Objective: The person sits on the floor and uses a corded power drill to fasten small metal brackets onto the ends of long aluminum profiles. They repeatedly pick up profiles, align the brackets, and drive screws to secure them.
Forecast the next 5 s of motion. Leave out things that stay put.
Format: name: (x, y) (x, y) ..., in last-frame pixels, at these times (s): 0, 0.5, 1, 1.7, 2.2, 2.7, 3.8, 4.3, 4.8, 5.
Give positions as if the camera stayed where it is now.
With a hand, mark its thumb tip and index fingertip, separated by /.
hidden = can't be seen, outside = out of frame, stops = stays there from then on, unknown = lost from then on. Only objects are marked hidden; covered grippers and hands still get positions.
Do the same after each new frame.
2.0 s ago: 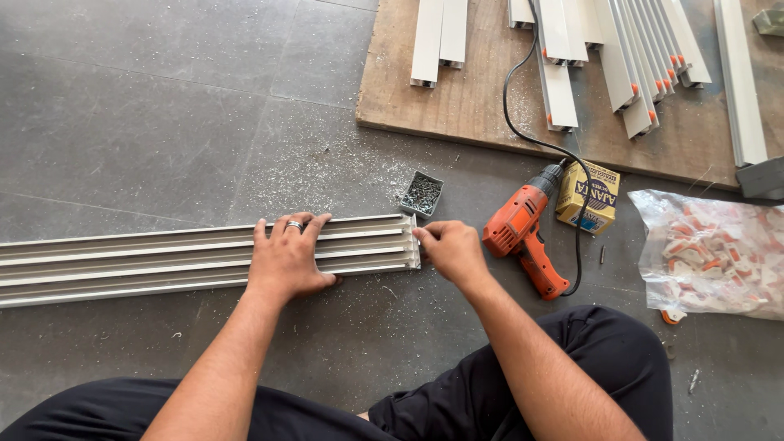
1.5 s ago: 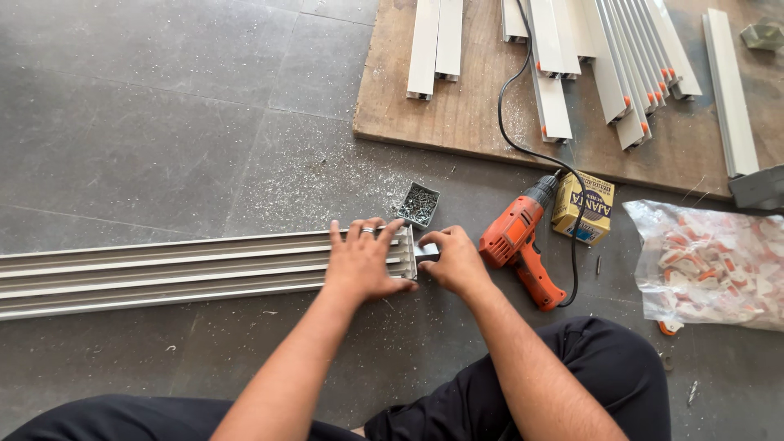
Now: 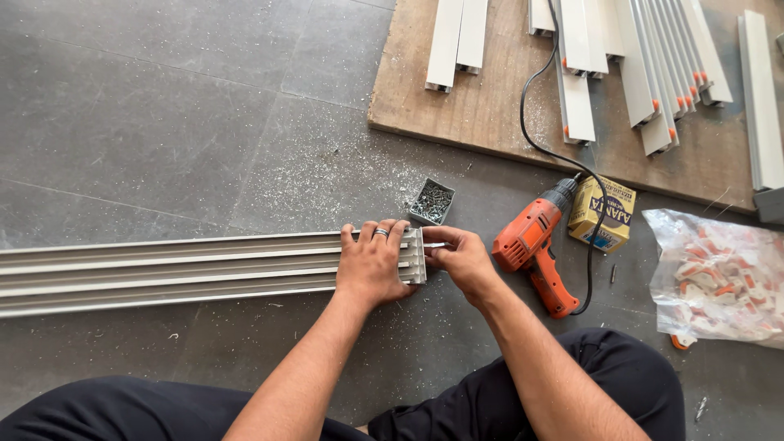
orange corded power drill: (530, 234) (530, 234) (530, 234) (530, 234) (530, 234) (530, 234) (543, 285) (536, 280) stops
long grooved aluminum track profile: (211, 271) (210, 275) (211, 275) (214, 273) (207, 272) (205, 273) (228, 268) stops
left hand: (413, 288)/(399, 219) (423, 288)/(403, 220) (419, 286)/(401, 222) (430, 286)/(411, 219) stops
right hand: (435, 255)/(422, 231) (433, 252)/(421, 230) (430, 252)/(420, 230) (429, 258)/(418, 228) (434, 203)/(431, 194) (428, 202)/(430, 200) (512, 240)/(502, 232) (486, 197)/(479, 192) (483, 203)/(477, 196) (494, 210)/(488, 193)

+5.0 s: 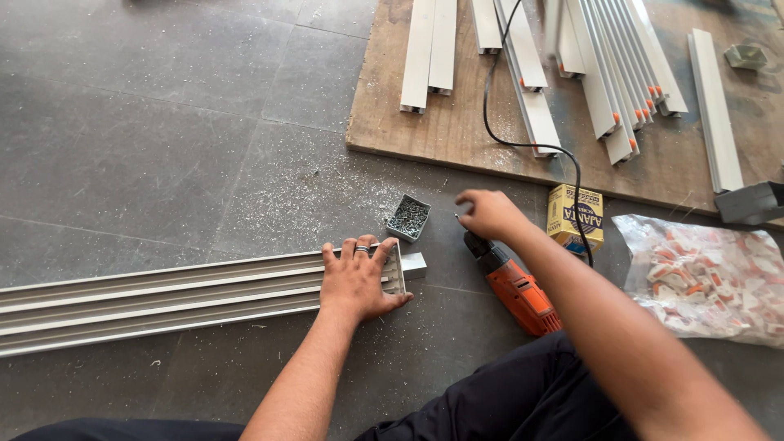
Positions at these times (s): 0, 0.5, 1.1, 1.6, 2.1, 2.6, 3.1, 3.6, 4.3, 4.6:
orange corded power drill: (514, 289) (515, 295) (524, 234) (437, 232) (432, 227) (421, 233) (417, 234) (416, 230) (406, 229) (405, 228)
small dark screw: (456, 216) (453, 217) (407, 223) hidden hidden hidden hidden hidden hidden hidden
right hand: (467, 220)/(460, 205) (553, 309)/(523, 268) (543, 271)/(550, 244) (469, 269)/(474, 242) (466, 264)/(474, 244) (467, 263)/(478, 252) (468, 262)/(485, 255) (470, 255)/(481, 249) (464, 252)/(478, 245) (463, 251)/(476, 244)

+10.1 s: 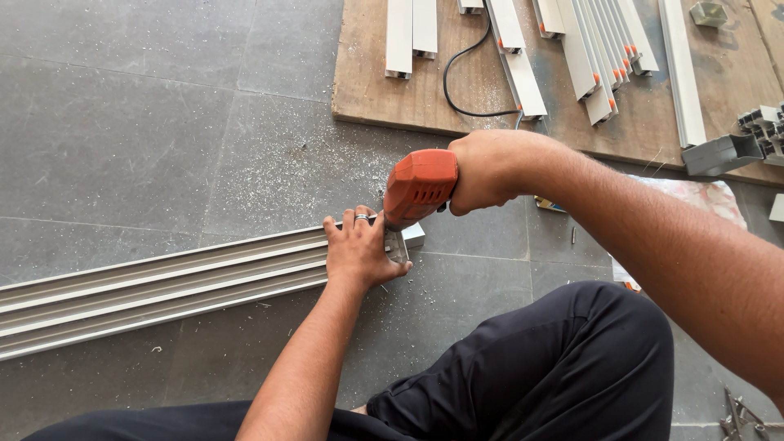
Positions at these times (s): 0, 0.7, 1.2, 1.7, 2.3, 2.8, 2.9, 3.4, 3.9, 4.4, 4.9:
orange corded power drill: (421, 187) (423, 184) (421, 185) (417, 187) (460, 183) (487, 237) (491, 230) (521, 177) (528, 161) (524, 166) (507, 177)
long grooved aluminum track profile: (203, 283) (201, 283) (201, 285) (200, 283) (183, 287) (190, 287) (191, 287) (238, 262) stops
small square tub of screws: (399, 183) (399, 183) (399, 183) (399, 183) (399, 183) (399, 183) (399, 183) (399, 183) (413, 181) stops
left hand: (405, 272)/(383, 212) (406, 272)/(382, 212) (404, 272)/(382, 212) (404, 271)/(379, 210) (408, 272)/(372, 200) (407, 280)/(371, 197) (407, 281)/(372, 199) (398, 193)/(387, 187) (411, 196)/(408, 187) (406, 190)/(403, 185) (376, 172)/(376, 164)
right hand: (468, 208)/(479, 203) (470, 206)/(482, 203) (468, 206)/(479, 202) (462, 208)/(466, 195) (496, 217)/(492, 198) (490, 279)/(493, 265) (493, 273)/(494, 262) (508, 207)/(493, 202) (511, 191)/(495, 187) (507, 197)/(493, 192) (500, 214)/(484, 206)

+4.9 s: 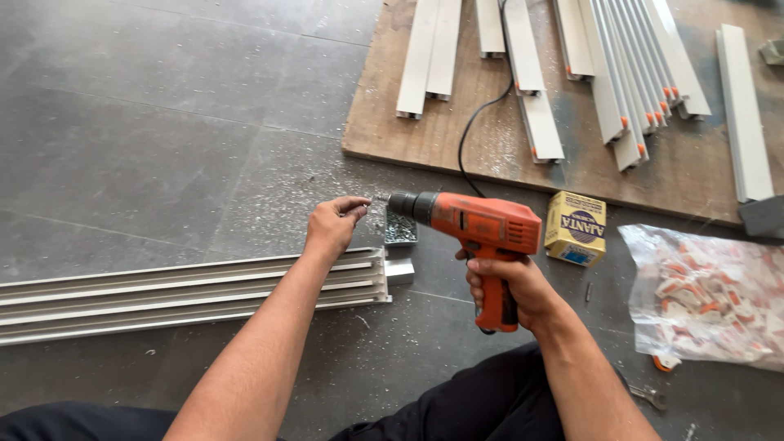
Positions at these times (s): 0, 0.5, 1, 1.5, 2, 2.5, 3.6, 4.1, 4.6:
orange corded power drill: (484, 225) (476, 231) (478, 239) (503, 236) (439, 254) (412, 244) (402, 262) stops
long grooved aluminum track profile: (194, 293) (194, 293) (194, 293) (161, 297) (159, 307) (152, 307) (166, 304) stops
small dark screw: (370, 200) (365, 210) (350, 222) (373, 238) hidden hidden hidden hidden hidden
left hand: (367, 210)/(369, 202) (359, 215)/(365, 210) (345, 214)/(348, 205) (395, 311)/(362, 236) (396, 303)/(360, 242) (394, 302)/(359, 242) (398, 303)/(361, 243) stops
right hand: (472, 264)/(462, 254) (466, 275)/(456, 263) (472, 285)/(458, 271) (498, 293)/(487, 278) (450, 310)/(462, 295) (428, 298)/(440, 288) (434, 301)/(446, 290) stops

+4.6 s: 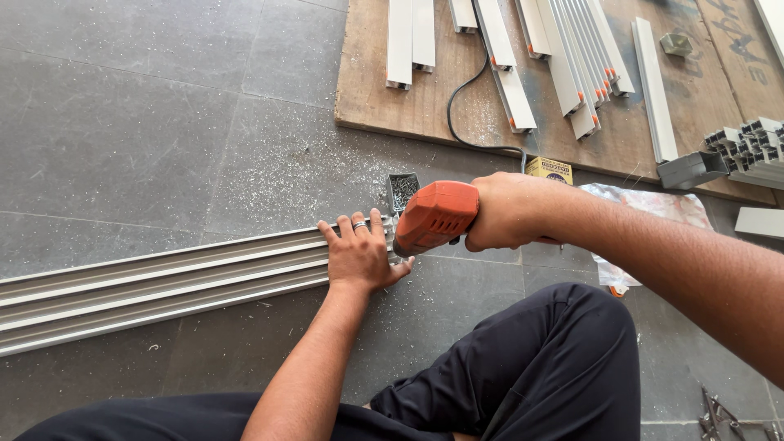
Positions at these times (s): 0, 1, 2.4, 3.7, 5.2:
right hand: (478, 245)/(485, 238) (476, 242)/(482, 234) (476, 238)/(481, 231) (475, 237)/(474, 223) (454, 241)/(454, 211)

